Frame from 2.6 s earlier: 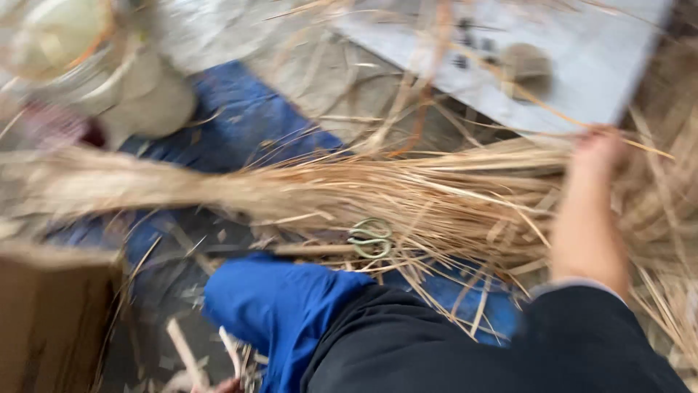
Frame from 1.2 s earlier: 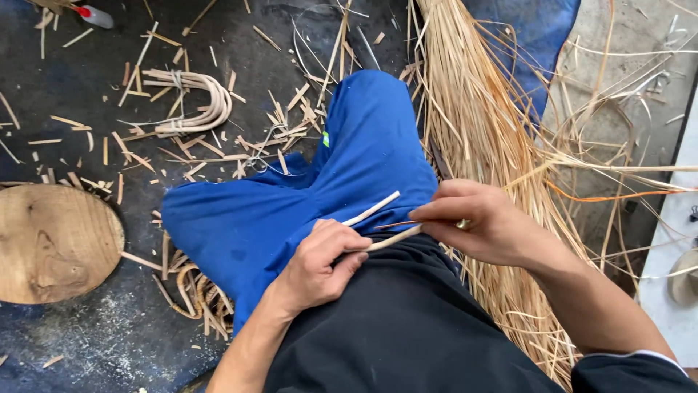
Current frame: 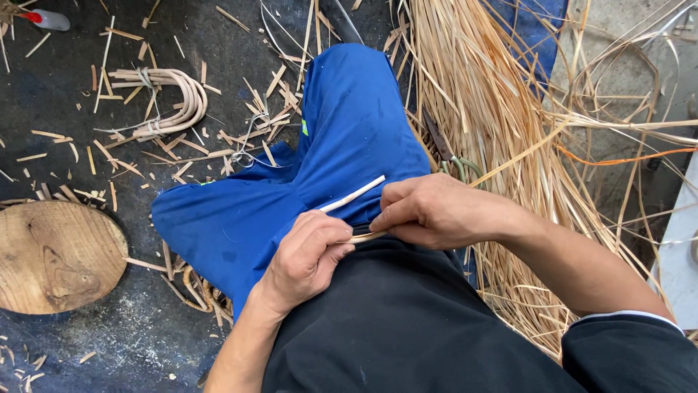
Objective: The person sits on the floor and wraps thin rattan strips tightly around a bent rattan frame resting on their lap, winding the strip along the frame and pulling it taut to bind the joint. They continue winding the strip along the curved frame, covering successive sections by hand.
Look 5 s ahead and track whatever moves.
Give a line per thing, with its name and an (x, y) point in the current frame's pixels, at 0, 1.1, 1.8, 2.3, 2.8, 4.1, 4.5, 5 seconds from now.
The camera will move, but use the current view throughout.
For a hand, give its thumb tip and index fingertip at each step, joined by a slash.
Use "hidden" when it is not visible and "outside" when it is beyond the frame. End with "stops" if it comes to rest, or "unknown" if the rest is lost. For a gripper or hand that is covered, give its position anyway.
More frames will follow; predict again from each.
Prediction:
U-shaped rattan frame: (349, 231) (345, 224) (345, 220) (347, 211) (349, 211) (359, 212) (345, 202) (338, 191)
thin golden rattan strip: (485, 176) (482, 174) (394, 213) (369, 229) (386, 234) (389, 178) (399, 184) (427, 172)
left hand: (352, 246)/(346, 235) (352, 240)/(351, 234) (347, 230)/(339, 228) (346, 217)/(343, 214) (346, 217)/(342, 216) (359, 219)/(355, 217) (338, 209)/(332, 208) (330, 195)/(328, 196)
right hand: (396, 236)/(374, 232) (390, 218)/(389, 215) (384, 218)/(372, 219) (372, 234)/(378, 245) (414, 238)/(386, 229) (354, 202)/(364, 206) (441, 158)/(435, 147) (362, 228)/(345, 214)

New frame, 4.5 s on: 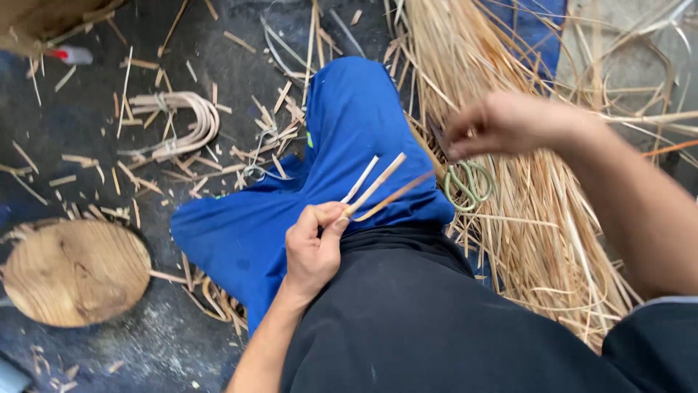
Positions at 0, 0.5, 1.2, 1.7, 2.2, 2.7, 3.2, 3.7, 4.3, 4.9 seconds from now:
U-shaped rattan frame: (349, 210) (342, 199) (333, 208) (358, 213) (357, 208) (346, 198) (360, 202) (358, 203) (352, 210) (373, 213)
thin golden rattan strip: (401, 190) (427, 178) (395, 257) (406, 185) (417, 134) (374, 231) (463, 235) (475, 233) (415, 263) (407, 158)
left hand: (342, 216)/(337, 216) (335, 203)/(333, 204) (345, 214)/(339, 217) (351, 215)/(349, 210) (346, 215)/(348, 208) (341, 204)/(341, 201) (350, 205)/(349, 201) (353, 212)/(354, 204) (361, 215)/(355, 216) (358, 220)/(367, 204)
right hand: (442, 163)/(436, 153) (366, 234)/(349, 221) (353, 210)/(353, 207) (341, 197)/(355, 197) (355, 194)/(365, 199) (383, 204)/(384, 191) (361, 217)/(362, 218) (365, 228)/(365, 230) (363, 211)/(355, 200) (360, 204)/(375, 211)

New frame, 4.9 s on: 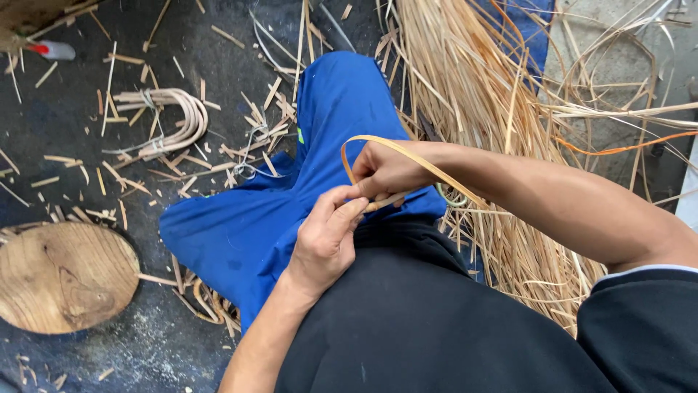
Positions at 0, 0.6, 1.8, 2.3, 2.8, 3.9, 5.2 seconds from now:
U-shaped rattan frame: (369, 206) (360, 194) (372, 212) (368, 194) (327, 202) stops
thin golden rattan strip: (404, 151) (403, 199) (422, 135) (408, 190) (384, 268) (394, 126) (385, 112)
left hand: (353, 214)/(362, 197) (352, 204)/(352, 202) (353, 223)/(366, 206) (360, 206)/(360, 202) (313, 216)/(312, 210) (323, 214)/(323, 205) (320, 207)/(322, 197)
right hand: (355, 197)/(369, 205) (432, 175)/(425, 169) (364, 192)/(377, 200) (454, 165)/(456, 162) (329, 239)/(323, 234) (398, 141)/(410, 140) (351, 171)/(359, 173)

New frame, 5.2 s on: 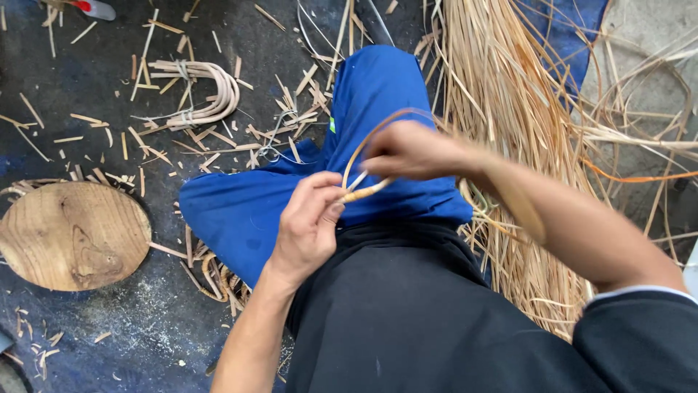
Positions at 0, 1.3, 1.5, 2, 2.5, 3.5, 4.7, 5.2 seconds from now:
U-shaped rattan frame: (351, 196) (345, 183) (358, 176) (353, 189) (348, 180) (336, 175) (354, 181) (351, 167)
thin golden rattan strip: (414, 111) (400, 252) (410, 266) (396, 85) (396, 183) (379, 115) (392, 91) (385, 202)
left hand: (340, 200)/(344, 190) (341, 189)/(345, 183) (344, 195)/(349, 189) (341, 194)/(345, 184) (340, 186)/(343, 181) (325, 181)/(328, 170) (341, 187)/(343, 175) (346, 174)/(351, 165)
right hand: (371, 167)/(378, 171) (414, 175)/(400, 170) (357, 212)/(343, 202) (342, 169)/(355, 173) (504, 111)/(504, 100) (450, 111)/(453, 108) (342, 155)/(359, 171) (456, 138)/(448, 129)

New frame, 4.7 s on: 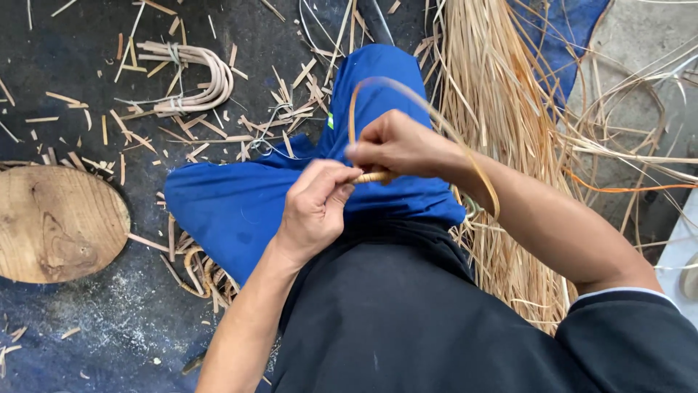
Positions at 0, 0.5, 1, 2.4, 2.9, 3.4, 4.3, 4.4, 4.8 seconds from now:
U-shaped rattan frame: (365, 178) (359, 165) (373, 180) (374, 171) (352, 149) (357, 151) (371, 156) (369, 168) (383, 175)
thin golden rattan strip: (409, 93) (391, 202) (405, 218) (393, 178) (382, 158) (398, 158) (492, 171) (498, 179) (475, 135)
left hand: (351, 182)/(355, 170) (354, 172)/(359, 164) (365, 186)/(365, 179) (363, 175)/(366, 163) (344, 157)/(347, 151) (346, 158)/(348, 150) (366, 162)/(368, 154) (372, 173)/(374, 163) (377, 180)/(374, 171)
right hand: (352, 152)/(366, 170) (466, 143)/(461, 134) (363, 151)/(376, 158) (358, 145)/(379, 159) (451, 160)/(452, 145) (497, 145)/(487, 148) (380, 191)/(362, 178) (377, 188)/(362, 178) (373, 147)/(383, 152)

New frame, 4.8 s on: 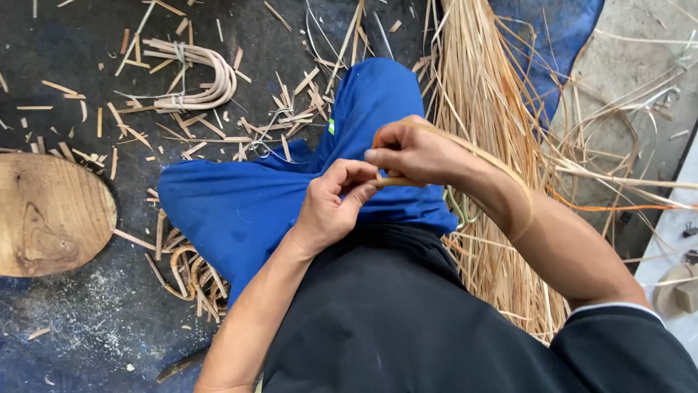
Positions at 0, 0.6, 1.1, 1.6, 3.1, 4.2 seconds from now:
U-shaped rattan frame: (380, 181) (362, 156) (378, 170) (371, 155) (396, 171) (370, 194)
thin golden rattan strip: (469, 146) (410, 198) (411, 173) (426, 152) (436, 21) (398, 244)
left hand: (373, 186)/(370, 177) (352, 163)/(356, 158) (377, 180)/(374, 177) (360, 160)/(365, 151) (381, 175)/(385, 165) (366, 195)/(367, 190)
right hand: (370, 154)/(379, 159) (524, 128)/(532, 127) (369, 154)/(371, 148) (431, 130)/(436, 151) (387, 146)/(401, 166) (369, 213)/(364, 204)

